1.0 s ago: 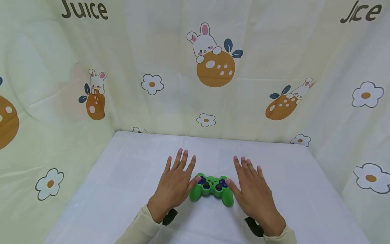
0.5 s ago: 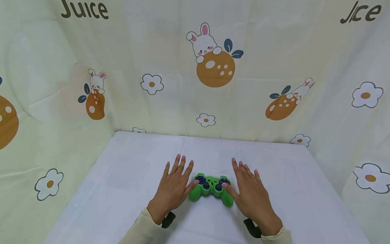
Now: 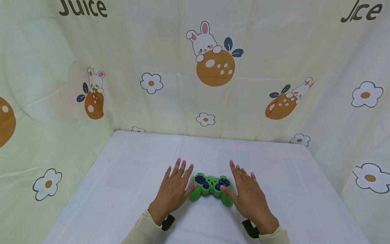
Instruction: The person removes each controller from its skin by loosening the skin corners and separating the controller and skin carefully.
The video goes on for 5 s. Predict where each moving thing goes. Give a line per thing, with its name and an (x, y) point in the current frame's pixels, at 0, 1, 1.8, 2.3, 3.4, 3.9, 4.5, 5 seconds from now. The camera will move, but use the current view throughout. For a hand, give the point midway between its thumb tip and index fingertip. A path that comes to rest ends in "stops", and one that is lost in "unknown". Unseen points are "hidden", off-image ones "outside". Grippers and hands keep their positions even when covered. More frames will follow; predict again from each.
left hand: (201, 173) (203, 177) (206, 179) (205, 179) (200, 176) stops
right hand: (231, 172) (228, 178) (227, 183) (228, 183) (223, 179) stops

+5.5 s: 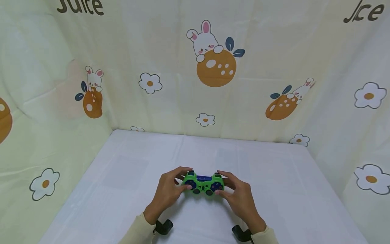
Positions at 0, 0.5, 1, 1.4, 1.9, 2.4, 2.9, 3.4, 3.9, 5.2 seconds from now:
blue game controller: (204, 182) (203, 183) (203, 185) (203, 184) (202, 185) (201, 189) stops
green silicone controller skin: (204, 186) (203, 187) (203, 190) (202, 190) (202, 190) (201, 193) stops
left hand: (199, 176) (198, 177) (200, 177) (199, 177) (198, 180) (197, 185) (204, 186) stops
right hand: (221, 180) (220, 181) (220, 181) (219, 181) (218, 184) (218, 189) (217, 189) (212, 188) (211, 190) (214, 191)

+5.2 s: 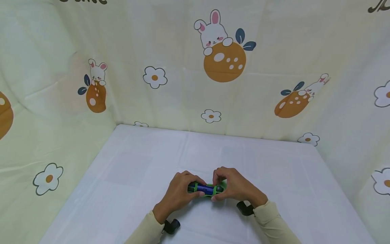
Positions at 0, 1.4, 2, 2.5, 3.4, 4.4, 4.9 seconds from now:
right hand: (219, 190) (220, 195) (220, 196) (221, 195) (222, 196) (225, 204) (229, 203)

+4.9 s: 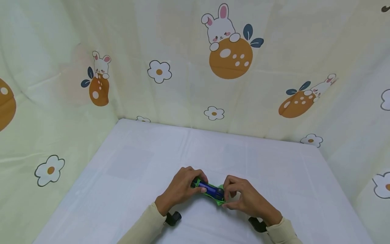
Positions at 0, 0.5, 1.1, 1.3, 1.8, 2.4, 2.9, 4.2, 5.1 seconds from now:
left hand: (213, 184) (212, 185) (213, 184) (214, 185) (214, 185) (208, 186) (207, 185) (200, 183) (205, 188)
right hand: (230, 202) (232, 199) (229, 193) (223, 191) (220, 188) stops

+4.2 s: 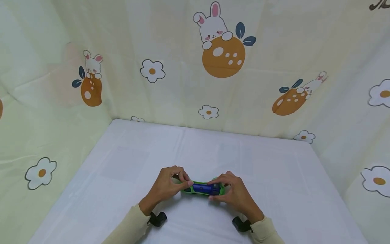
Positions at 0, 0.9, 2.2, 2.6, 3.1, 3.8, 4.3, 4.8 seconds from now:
blue game controller: (202, 188) (203, 189) (201, 189) (202, 187) (201, 182) (200, 177) (197, 181) (197, 181)
green silicone controller skin: (201, 193) (202, 194) (200, 194) (200, 193) (200, 188) (200, 181) (197, 184) (197, 185)
left hand: (195, 182) (200, 187) (189, 188) (190, 186) (193, 181) (191, 171) (189, 174) (192, 175)
right hand: (214, 188) (214, 189) (213, 189) (214, 187) (216, 181) (222, 176) (220, 180) (219, 180)

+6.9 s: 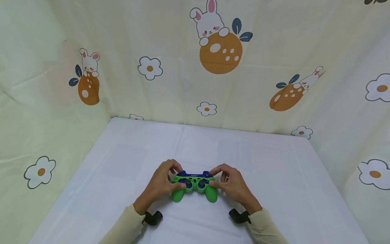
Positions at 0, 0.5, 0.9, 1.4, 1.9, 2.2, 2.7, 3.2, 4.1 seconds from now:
left hand: (191, 177) (205, 177) (205, 178) (205, 179) (204, 180) (204, 180) (204, 181) (200, 180) (190, 180)
right hand: (215, 177) (207, 176) (206, 177) (207, 176) (209, 184) (208, 188) (212, 189) (206, 180) (194, 180)

